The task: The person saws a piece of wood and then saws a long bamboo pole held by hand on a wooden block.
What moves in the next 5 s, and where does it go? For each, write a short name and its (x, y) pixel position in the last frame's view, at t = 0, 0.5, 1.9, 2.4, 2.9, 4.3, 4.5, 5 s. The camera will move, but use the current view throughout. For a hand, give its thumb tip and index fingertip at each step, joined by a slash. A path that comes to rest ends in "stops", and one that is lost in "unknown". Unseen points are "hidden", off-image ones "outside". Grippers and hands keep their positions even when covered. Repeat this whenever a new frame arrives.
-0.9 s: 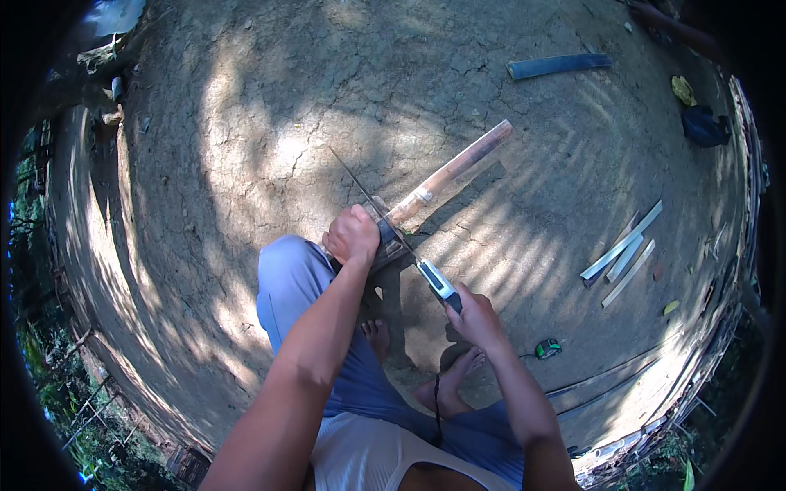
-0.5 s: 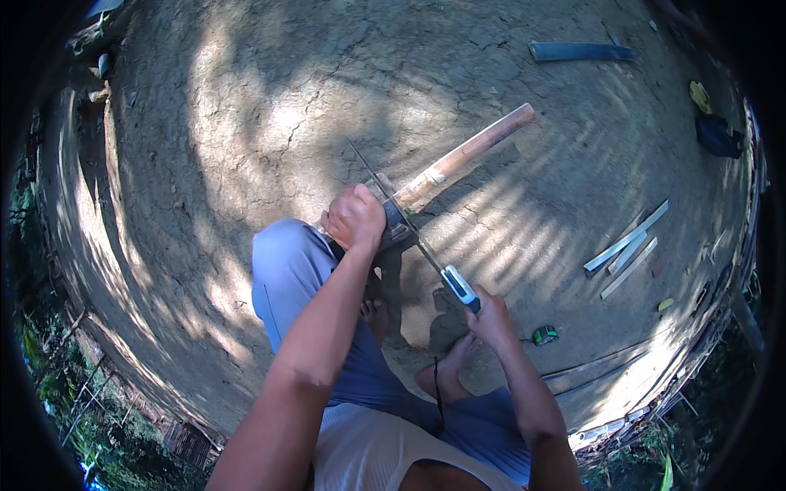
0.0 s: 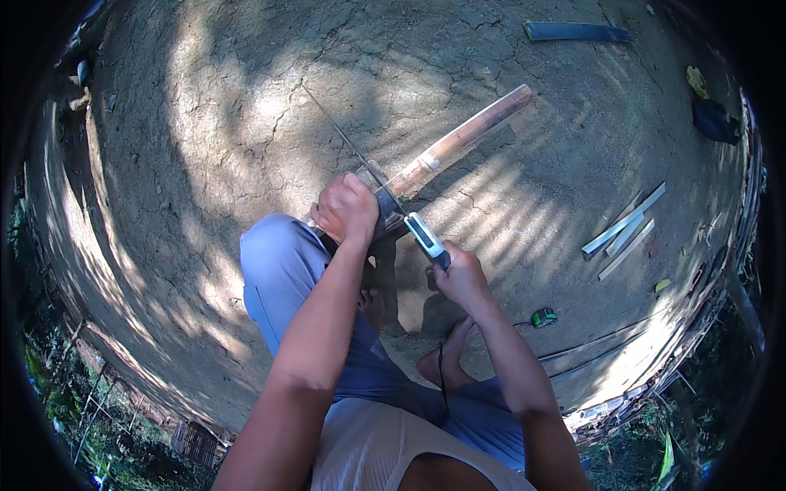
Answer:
hand saw with white and black handle: (393, 200) (431, 252) (399, 215) (423, 243) (455, 277) (405, 205) (443, 265) (509, 222)
left hand: (349, 176)/(354, 184) (344, 179)/(351, 186) (345, 171)/(345, 171) (343, 176)/(344, 175) (344, 175)/(346, 176) (347, 174)/(353, 186) (348, 177)/(353, 189) (344, 172)/(348, 182)
right hand: (449, 279)/(451, 266) (463, 300)/(464, 288) (449, 288)/(451, 272) (456, 296)/(458, 283) (473, 314)/(474, 304) (447, 273)/(446, 267) (461, 296)/(460, 291) (508, 278)/(514, 265)

